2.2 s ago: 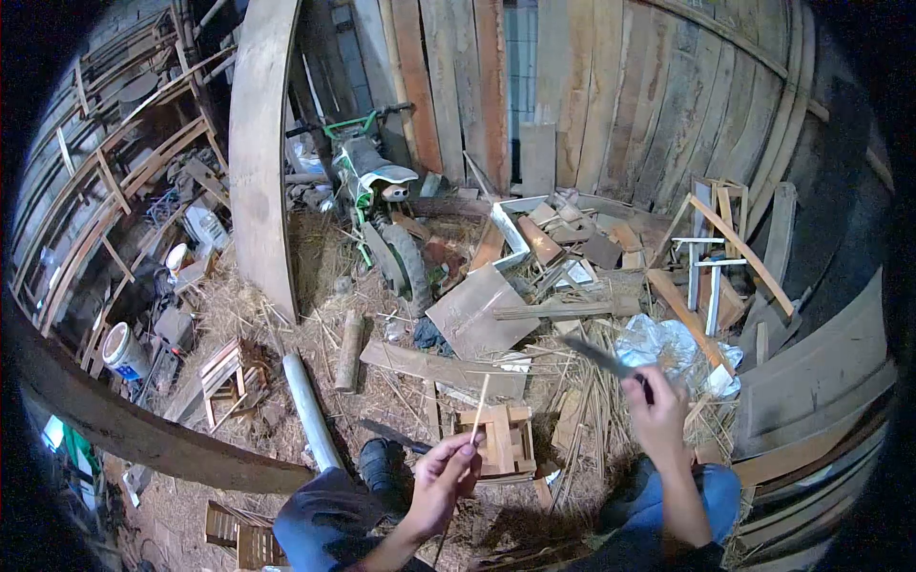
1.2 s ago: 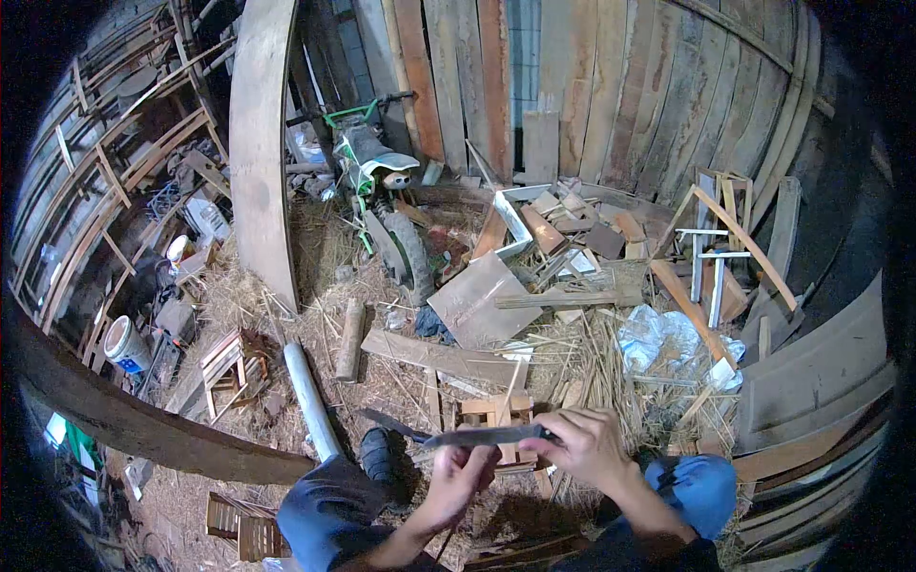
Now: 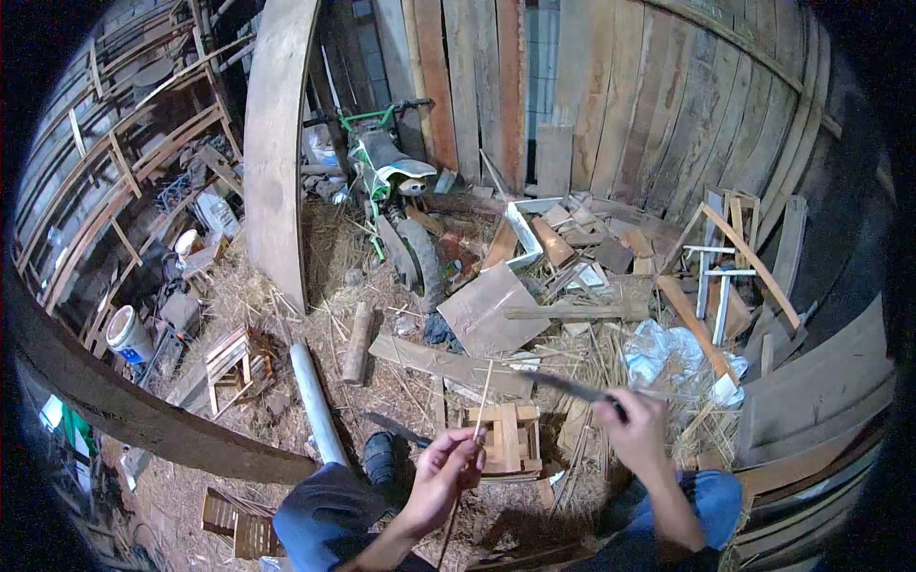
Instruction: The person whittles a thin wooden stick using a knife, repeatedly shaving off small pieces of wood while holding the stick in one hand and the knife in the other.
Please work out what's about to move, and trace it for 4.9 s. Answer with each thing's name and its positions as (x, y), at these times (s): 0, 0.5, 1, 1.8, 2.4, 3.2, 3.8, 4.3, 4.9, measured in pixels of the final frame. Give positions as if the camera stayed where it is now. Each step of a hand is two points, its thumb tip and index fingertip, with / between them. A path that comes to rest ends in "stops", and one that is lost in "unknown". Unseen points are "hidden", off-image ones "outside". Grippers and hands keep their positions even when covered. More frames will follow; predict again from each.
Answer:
black-handled knife: (580, 390) (508, 447) (576, 406) (651, 342) (521, 442) (648, 359) (511, 451) (641, 351) (514, 423)
thin wooden stick: (468, 460) (509, 467) (482, 460) (507, 465) (524, 462) (493, 456) (505, 471) (481, 470) (517, 455)
left hand: (470, 438)/(481, 429) (518, 449)/(523, 452) (487, 435)/(499, 428) (513, 454)/(524, 456) (533, 445)/(537, 454) (496, 437)/(508, 443) (518, 457)/(525, 449) (488, 445)/(497, 454) (531, 430)/(537, 417)
right hand: (602, 396)/(613, 391) (532, 455)/(554, 434) (594, 415)/(610, 408) (653, 364)/(662, 369) (535, 453)/(561, 438) (656, 371)/(664, 377) (531, 458)/(563, 440) (635, 367)/(648, 376) (532, 434)/(564, 422)

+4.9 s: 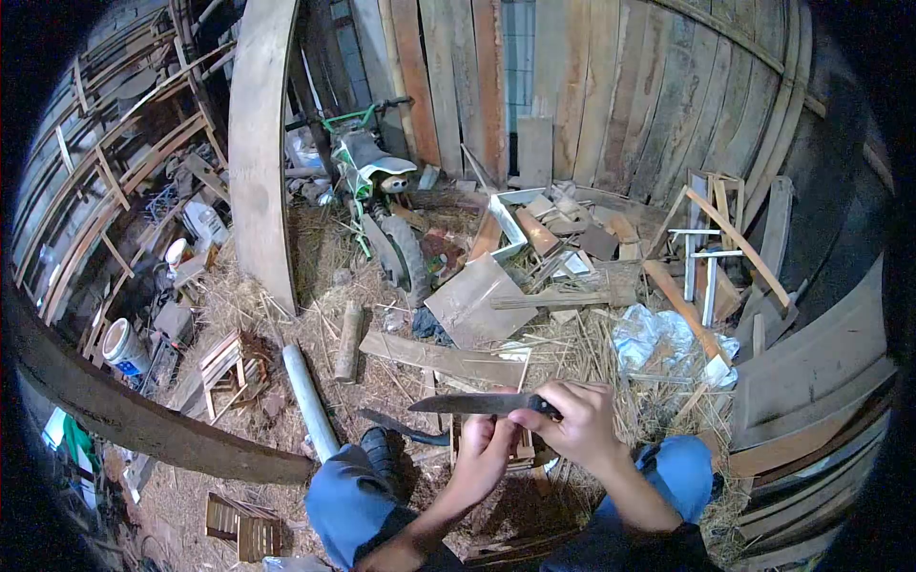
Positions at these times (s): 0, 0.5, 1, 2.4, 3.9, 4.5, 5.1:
black-handled knife: (492, 403) (606, 312) (486, 433) (493, 433) (484, 445) (596, 347) (496, 440)
thin wooden stick: (499, 436) (468, 453) (482, 462) (492, 461) (492, 465) (483, 462) (497, 465)
left hand: (511, 410)/(518, 397) (481, 423)/(492, 431) (494, 434)/(502, 434) (510, 438)/(516, 426) (503, 446)/(502, 436) (497, 438)/(493, 436) (507, 442)/(509, 427)
right hand: (511, 413)/(544, 401) (617, 337)/(632, 345) (508, 441)/(538, 424) (516, 440)/(547, 422) (504, 451)/(534, 436) (601, 361)/(619, 366) (517, 449)/(546, 429)

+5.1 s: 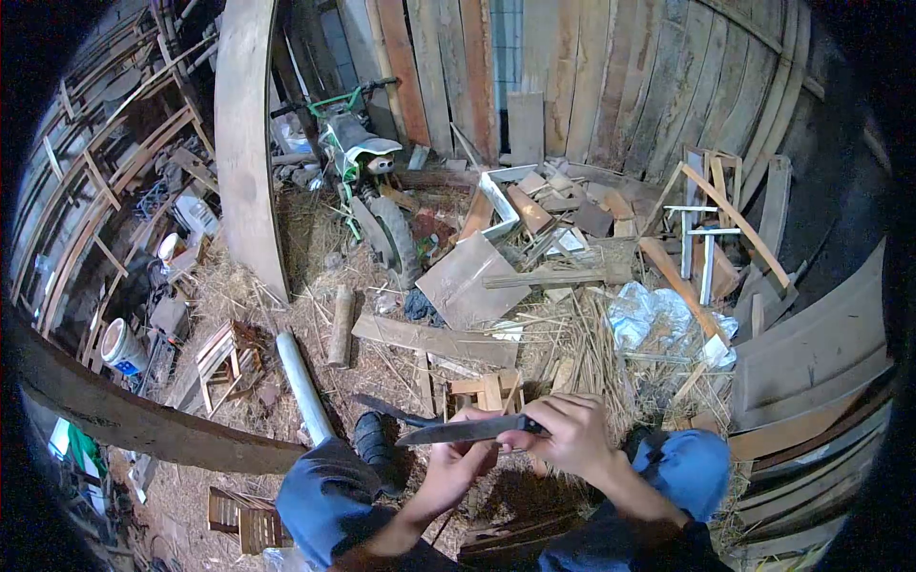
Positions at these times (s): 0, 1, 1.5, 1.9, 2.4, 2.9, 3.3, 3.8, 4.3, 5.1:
black-handled knife: (479, 428) (488, 417) (477, 436) (595, 335) (472, 427) (501, 403) (523, 396) (472, 428) (483, 422) (533, 392)
thin wooden stick: (482, 453) (473, 442) (488, 447) (466, 444) (487, 441) (477, 438) (458, 444) (483, 433) (479, 436) (455, 439)
left hand: (492, 429)/(494, 414) (482, 423)/(491, 417) (494, 436)/(495, 430) (470, 429)/(473, 426) (488, 430)/(494, 423) (477, 425)/(480, 419) (463, 418)/(469, 409) (484, 423)/(484, 413) (481, 425)/(479, 426) (460, 420)/(466, 415)
right hand: (501, 437)/(533, 416) (511, 422)/(540, 406) (498, 444)/(524, 424) (604, 345)/(618, 349) (490, 435)/(517, 417) (519, 405)/(544, 394) (542, 407)/(563, 398) (495, 438)/(524, 418) (505, 431)/(532, 410) (550, 403)/(571, 396)

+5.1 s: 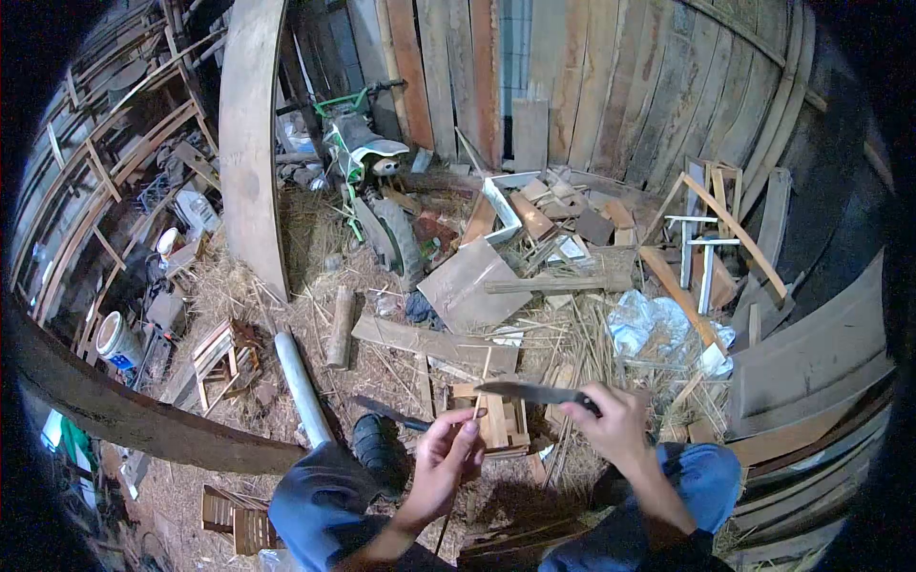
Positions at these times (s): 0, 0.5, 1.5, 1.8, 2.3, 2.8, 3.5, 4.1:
black-handled knife: (544, 395) (487, 429) (482, 415) (490, 421) (569, 365) (485, 423) (621, 324) (499, 424)
thin wooden stick: (467, 440) (497, 439) (490, 443) (493, 443) (460, 448) (490, 452) (465, 440) (503, 449)
left hand: (472, 421)/(478, 417) (503, 427)/(503, 420) (497, 417)/(500, 408) (503, 428)/(502, 417) (464, 422)/(476, 421) (496, 431)/(503, 409) (470, 419)/(479, 403) (507, 433)/(511, 405)
right hand: (561, 405)/(580, 398) (510, 433)/(534, 414) (506, 422)/(534, 405) (515, 426)/(538, 403) (589, 372)/(607, 370) (507, 433)/(532, 412) (620, 349)/(638, 351) (521, 433)/(548, 409)

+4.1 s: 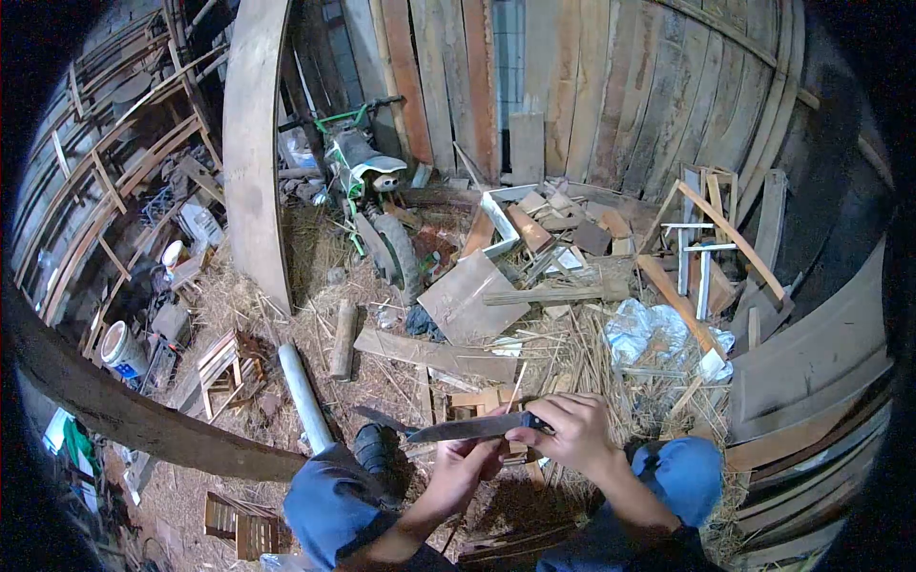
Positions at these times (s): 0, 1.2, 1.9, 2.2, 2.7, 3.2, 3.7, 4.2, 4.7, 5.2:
black-handled knife: (487, 426) (489, 421) (532, 372) (548, 372) (485, 426) (544, 372) (492, 423) (524, 386) (480, 431) (507, 414)
thin wooden stick: (492, 450) (471, 454) (463, 445) (459, 445) (485, 454) (473, 448) (475, 452) (461, 446) stops
left hand: (495, 435)/(499, 409) (481, 434)/(489, 408) (475, 418)/(483, 397) (470, 427)/(477, 402) (498, 432)/(502, 408) (485, 420)/(495, 406) (480, 433)/(486, 408) (474, 427)/(484, 406) (481, 437)/(483, 406) (479, 431)/(488, 415)
right hand: (507, 434)/(534, 412) (510, 429)/(536, 411) (547, 380)/(573, 375) (564, 382)/(588, 379) (505, 431)/(532, 412) (559, 387)/(586, 380) (513, 429)/(543, 408) (537, 396)/(567, 382) (501, 435)/(528, 414) (528, 421)/(562, 405)

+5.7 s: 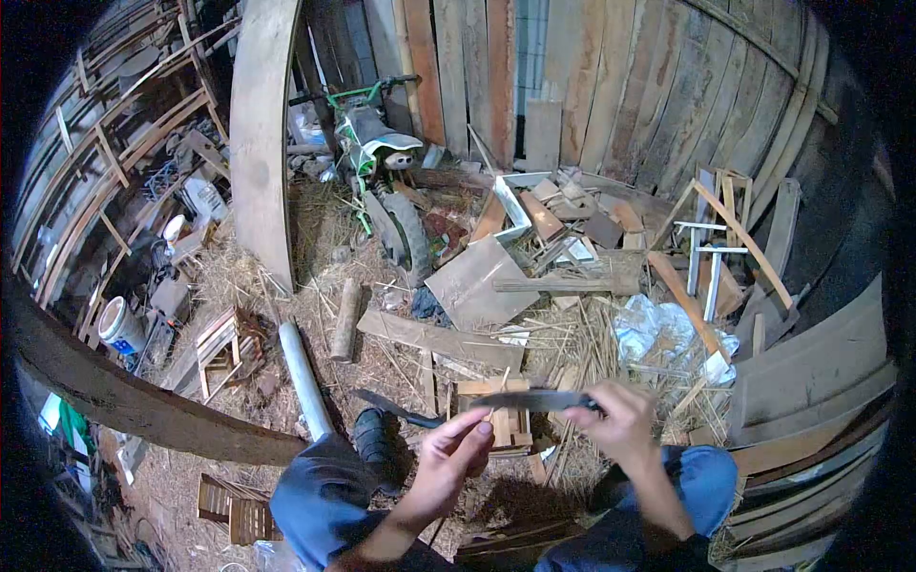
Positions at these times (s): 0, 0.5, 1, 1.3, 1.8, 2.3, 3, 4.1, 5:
black-handled knife: (544, 399) (489, 427) (625, 334) (495, 421) (616, 318) (481, 427) (646, 322) (604, 331) (514, 410)
thin wooden stick: (472, 449) (502, 445) (471, 451) (485, 444) (474, 454) (488, 449) (465, 448) (481, 454) (485, 443)
left hand: (485, 425)/(491, 400) (510, 434)/(514, 402) (484, 426)/(492, 400) (497, 425)/(502, 397) (489, 432)/(498, 409) (497, 432)/(499, 415) (480, 419)/(484, 412) (498, 431)/(504, 410) (493, 427)/(502, 400)
right hand: (564, 409)/(593, 398) (518, 436)/(549, 412) (628, 352)/(649, 355) (518, 430)/(550, 412) (623, 342)/(644, 354) (505, 440)/(535, 419) (655, 337)/(667, 345) (611, 350)/(634, 361) (537, 416)/(570, 400)

